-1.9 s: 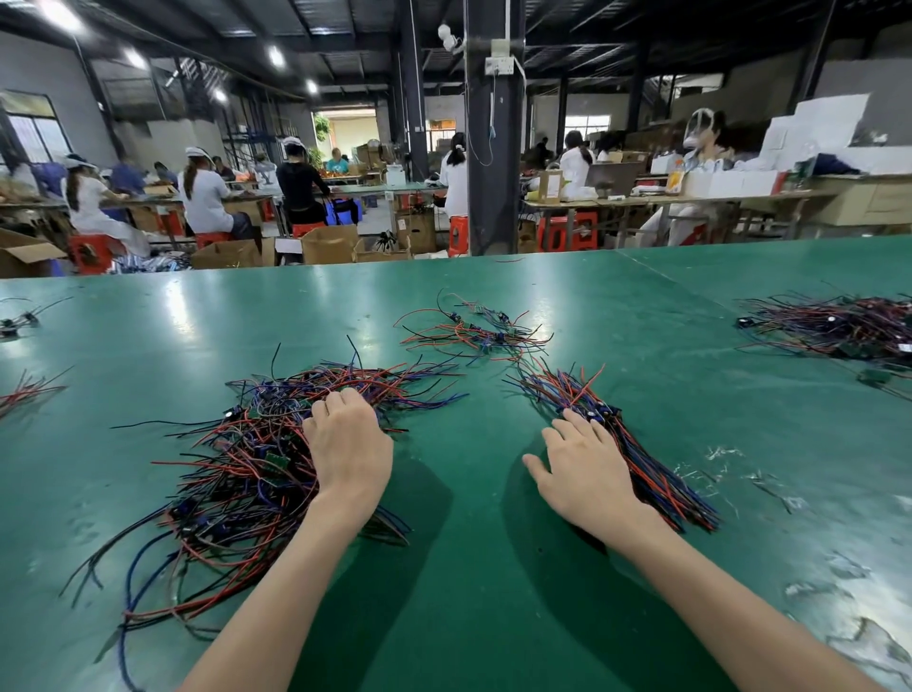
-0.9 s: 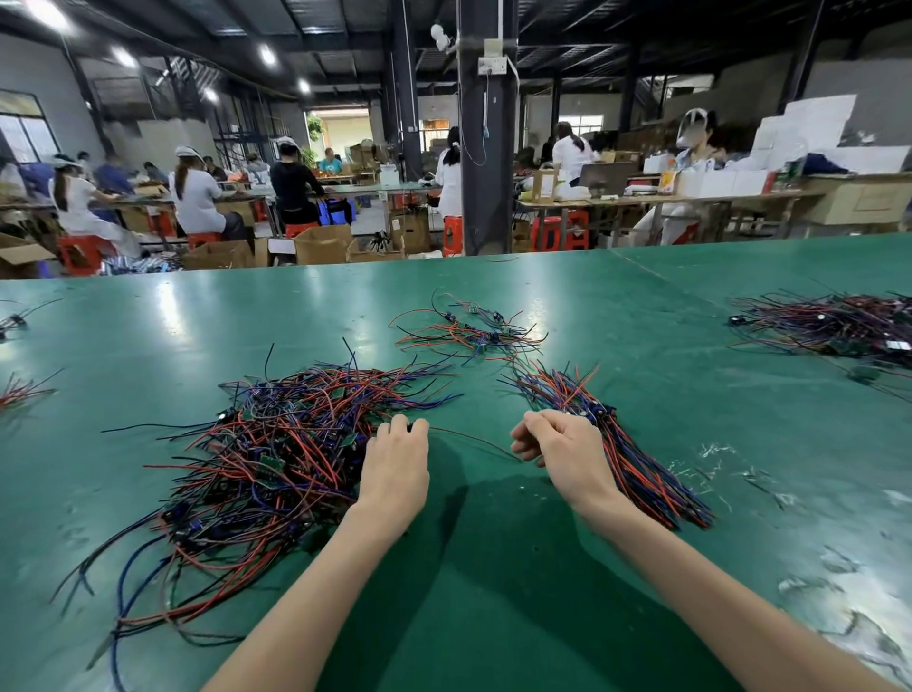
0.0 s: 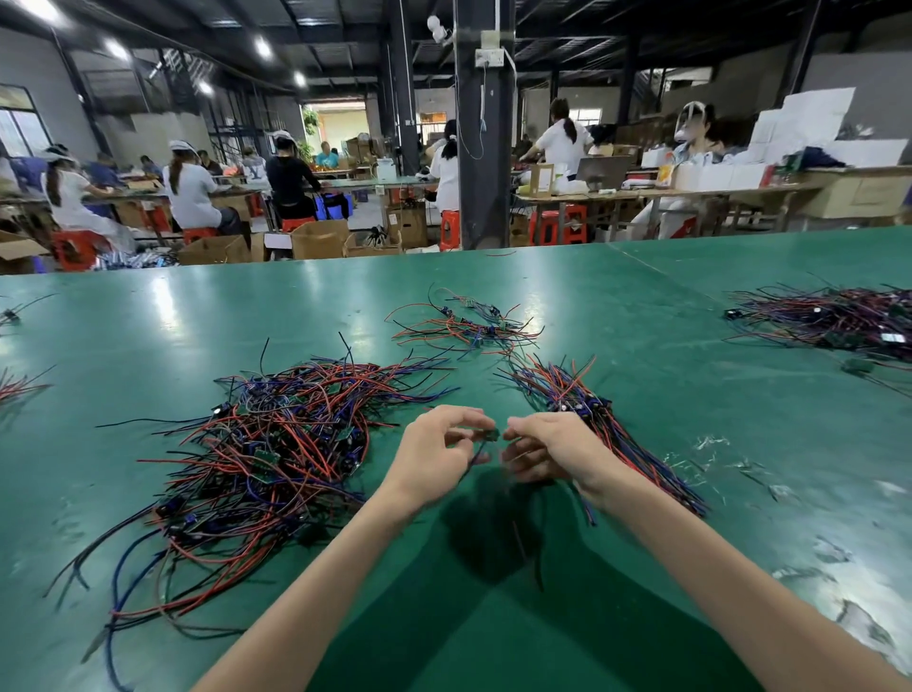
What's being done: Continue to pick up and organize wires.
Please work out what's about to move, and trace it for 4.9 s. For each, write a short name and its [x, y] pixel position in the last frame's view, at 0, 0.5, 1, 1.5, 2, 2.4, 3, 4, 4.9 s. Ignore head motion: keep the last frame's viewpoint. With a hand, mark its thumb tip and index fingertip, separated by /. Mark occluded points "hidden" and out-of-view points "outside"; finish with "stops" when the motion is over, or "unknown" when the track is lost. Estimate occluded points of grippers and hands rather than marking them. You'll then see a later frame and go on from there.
small circuit module with colored wires: [487, 435] [488, 432] [471, 447] [462, 418] [458, 430] [464, 436] [482, 476] [480, 479] [481, 492]
left hand: [461, 442]/[492, 428] [476, 434]/[473, 440] [479, 423]/[488, 423] [451, 396]/[462, 390] [460, 403]/[470, 400] [469, 410]/[482, 408] [491, 449]/[497, 449] [490, 431]/[480, 450] [434, 403]/[416, 416]
right hand: [507, 424]/[503, 440] [484, 445]/[488, 435] [466, 465]/[487, 439] [469, 445]/[473, 453] [465, 460]/[481, 466] [472, 443]/[471, 467] [465, 466]/[474, 485] [463, 457]/[457, 475] [459, 478]/[462, 503]

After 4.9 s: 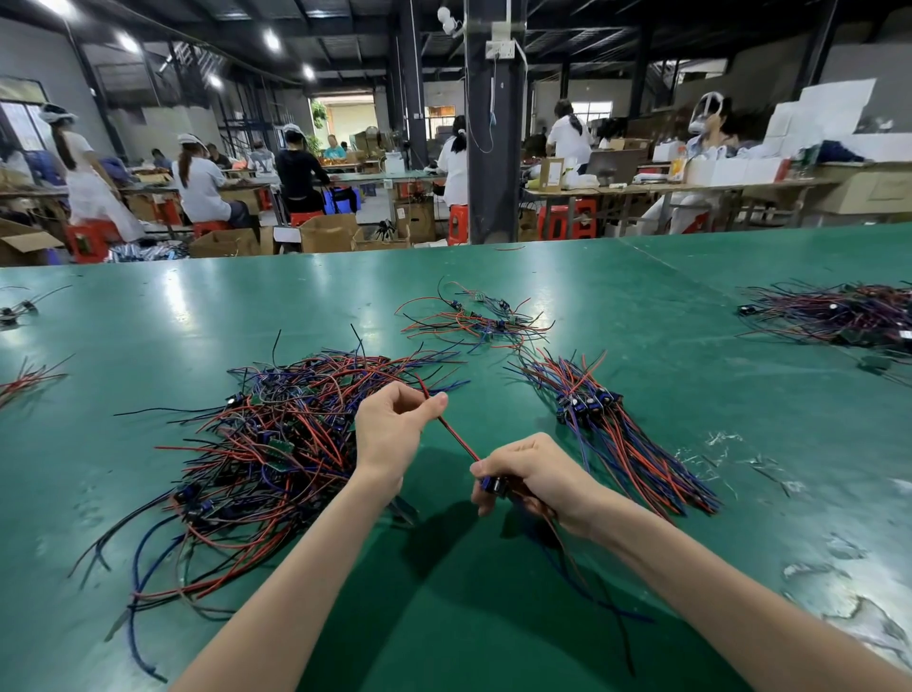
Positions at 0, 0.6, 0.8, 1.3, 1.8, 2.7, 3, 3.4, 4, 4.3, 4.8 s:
small circuit module with colored wires: [492, 484] [489, 490] [489, 492] [491, 494] [489, 498] [467, 442] [475, 433] [475, 419] [474, 417] [476, 419] [423, 386]
left hand: [446, 395]/[428, 408] [415, 379]/[406, 393] [415, 381]/[405, 398] [411, 383]/[403, 392] [414, 379]/[412, 392] [466, 401]/[473, 401] [475, 403]/[487, 406] [492, 435]/[492, 404] [495, 436]/[488, 405] [491, 432]/[484, 406] [443, 396]/[431, 375]
right hand: [470, 470]/[474, 494] [466, 476]/[475, 500] [466, 481]/[477, 501] [471, 481]/[478, 502] [468, 483]/[476, 507] [480, 456]/[480, 473] [488, 445]/[483, 454] [487, 449]/[485, 466] [488, 451]/[486, 467] [489, 453]/[486, 468] [474, 470]/[477, 488]

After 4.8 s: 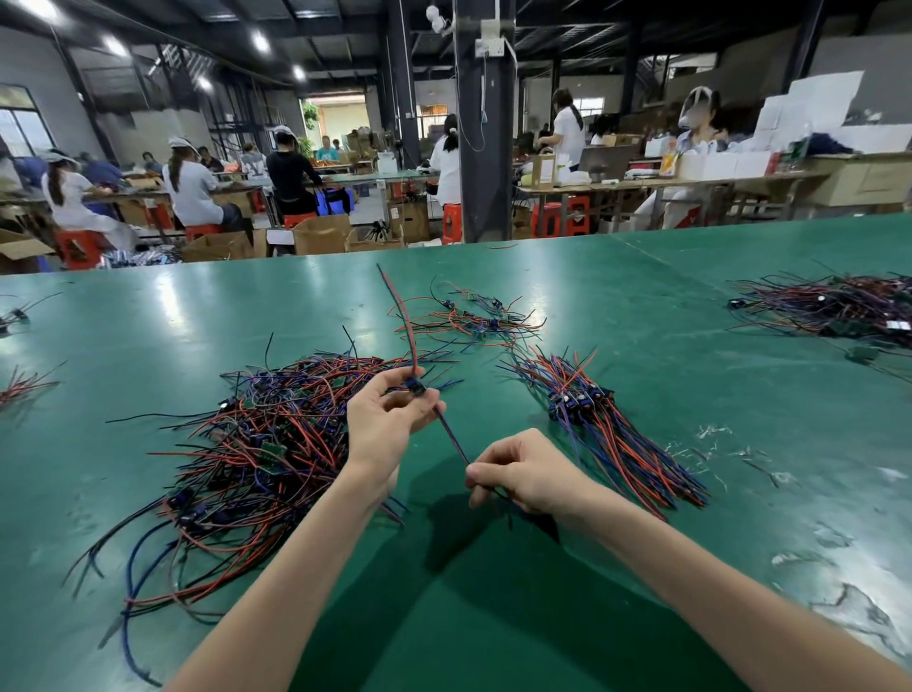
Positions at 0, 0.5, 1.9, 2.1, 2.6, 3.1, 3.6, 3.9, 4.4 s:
small circuit module with colored wires: [415, 387] [397, 389] [389, 392] [385, 388] [398, 384] [384, 388] [457, 414] [464, 411] [550, 351]
left hand: [435, 395]/[423, 375] [416, 396]/[403, 379] [408, 398]/[395, 386] [405, 393]/[393, 382] [419, 390]/[406, 376] [405, 391]/[392, 380] [476, 424]/[468, 411] [483, 414]/[474, 401] [460, 404]/[475, 405]
right hand: [467, 469]/[469, 487] [451, 471]/[451, 486] [471, 462]/[448, 471] [470, 464]/[446, 472] [496, 482]/[477, 489] [464, 478]/[447, 461] [474, 424]/[478, 455] [482, 440]/[481, 443] [555, 374]/[558, 380]

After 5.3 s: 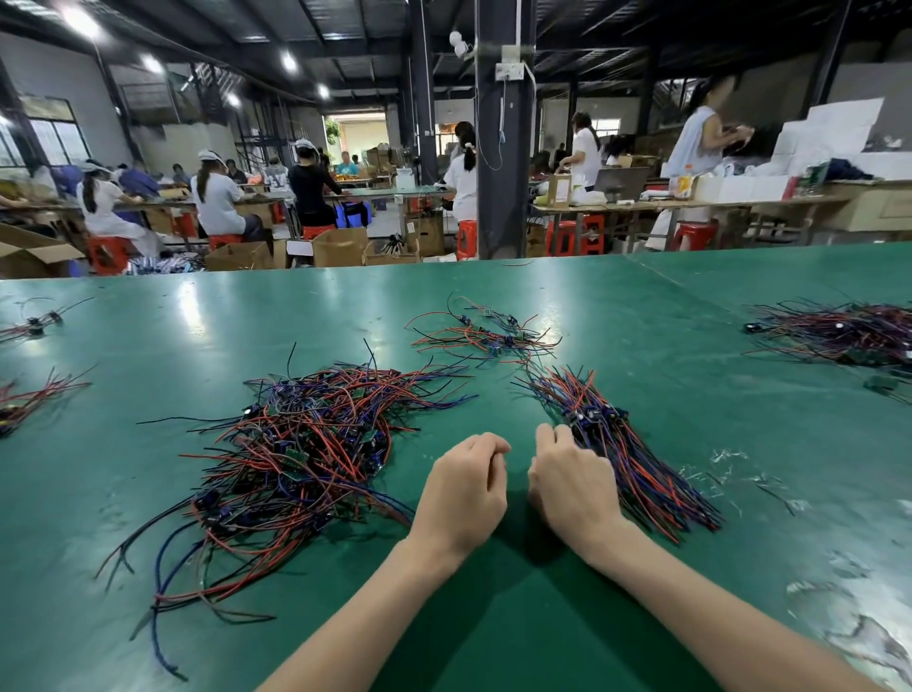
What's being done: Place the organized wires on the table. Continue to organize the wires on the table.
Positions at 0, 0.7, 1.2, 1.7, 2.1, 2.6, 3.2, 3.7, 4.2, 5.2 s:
small circuit module with colored wires: hidden hidden [342, 389] [464, 477] [430, 457] [480, 432] [488, 419] [523, 422] [531, 415] hidden
left hand: [494, 454]/[506, 452] [304, 419]/[320, 409] [349, 376]/[346, 375] [484, 446]/[488, 445] [437, 455]/[436, 442] [472, 419]/[476, 413] [483, 431]/[494, 407] [510, 442]/[514, 428] [517, 464]/[518, 447] [313, 366]/[320, 372]
right hand: [535, 457]/[541, 446] [529, 461]/[542, 469] [526, 458]/[536, 468] [535, 459]/[541, 467] [547, 449]/[547, 463] [539, 437]/[533, 437] [500, 465]/[498, 466] [508, 450]/[519, 456] [515, 438]/[519, 440] [494, 465]/[491, 472]

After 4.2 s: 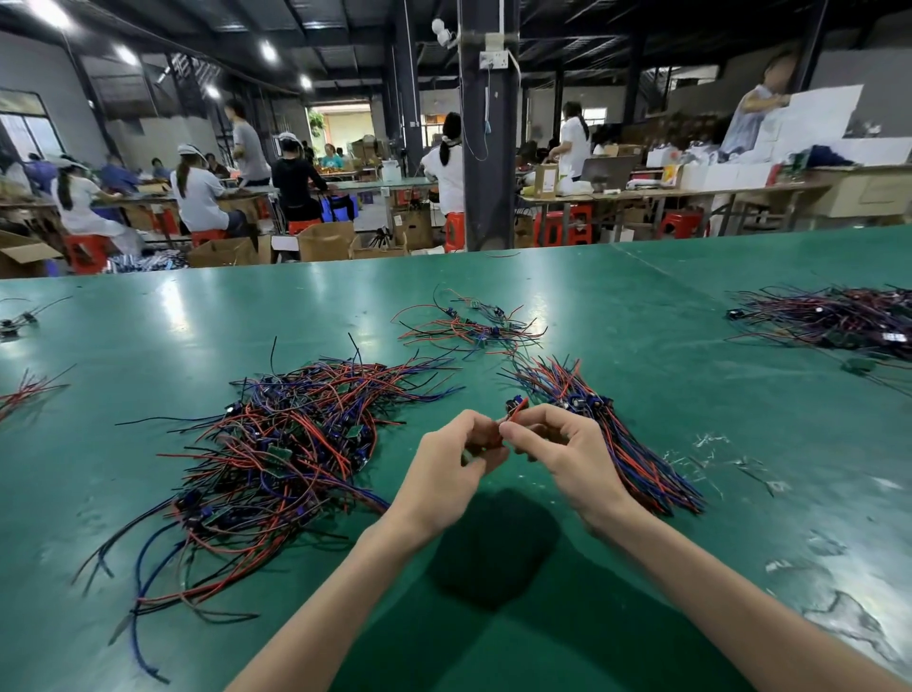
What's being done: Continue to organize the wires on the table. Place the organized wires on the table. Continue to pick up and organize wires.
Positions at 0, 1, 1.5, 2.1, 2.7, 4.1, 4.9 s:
small circuit module with colored wires: hidden hidden hidden [351, 299] [485, 411] hidden hidden
left hand: [502, 454]/[503, 437] [294, 362]/[302, 367] [295, 408]/[289, 408] [287, 237]/[285, 237] [376, 383]/[381, 385] [331, 331]/[334, 317] [304, 349]/[297, 354]
right hand: [499, 428]/[503, 430] [479, 457]/[477, 463] [485, 456]/[477, 450] [485, 453]/[478, 454] [503, 433]/[489, 413] [486, 463]/[474, 444] [493, 469]/[481, 462]

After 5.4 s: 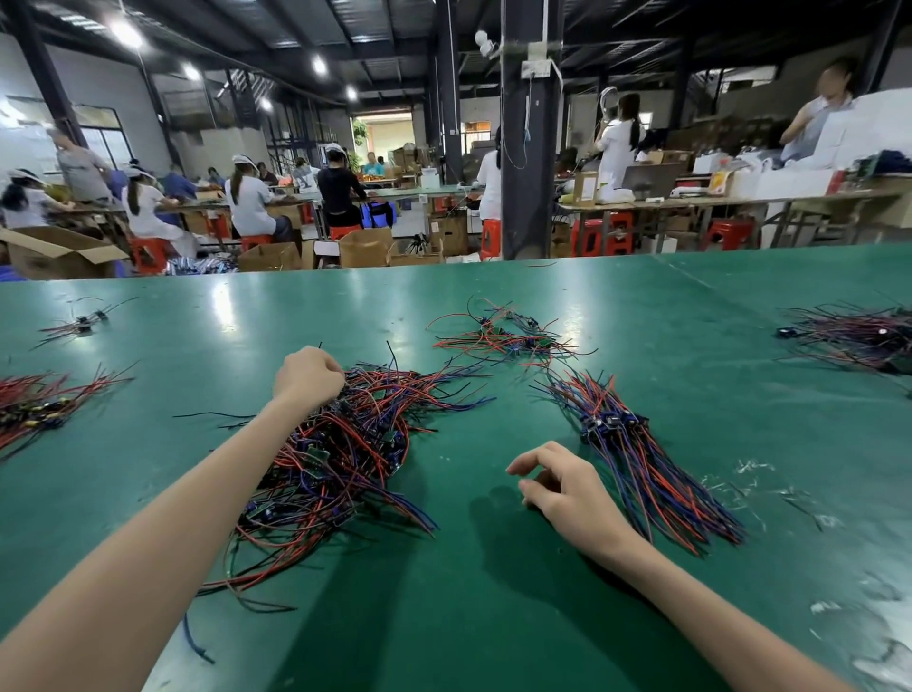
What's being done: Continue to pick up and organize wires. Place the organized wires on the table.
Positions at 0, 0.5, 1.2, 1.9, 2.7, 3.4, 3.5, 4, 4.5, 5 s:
small circuit module with colored wires: hidden [414, 343] [527, 428] [550, 413] [514, 456] hidden hidden hidden hidden hidden
small circuit module with colored wires: hidden hidden hidden hidden hidden hidden hidden hidden [354, 374] [522, 436]
left hand: [322, 384]/[342, 385] [401, 360]/[416, 345] [538, 519]/[561, 499] [453, 466]/[475, 462] [521, 433]/[528, 446] [410, 340]/[414, 347] [372, 365]/[365, 370] [353, 409]/[334, 410] [352, 346]/[348, 348] [519, 436]/[513, 413]
right hand: [524, 484]/[512, 479] [523, 474]/[512, 473] [539, 447]/[528, 426] [551, 458]/[545, 407] [513, 480]/[513, 441] [517, 473]/[501, 450] [520, 472]/[503, 453] [527, 475]/[510, 469] [528, 475]/[510, 471] [544, 433]/[532, 446]

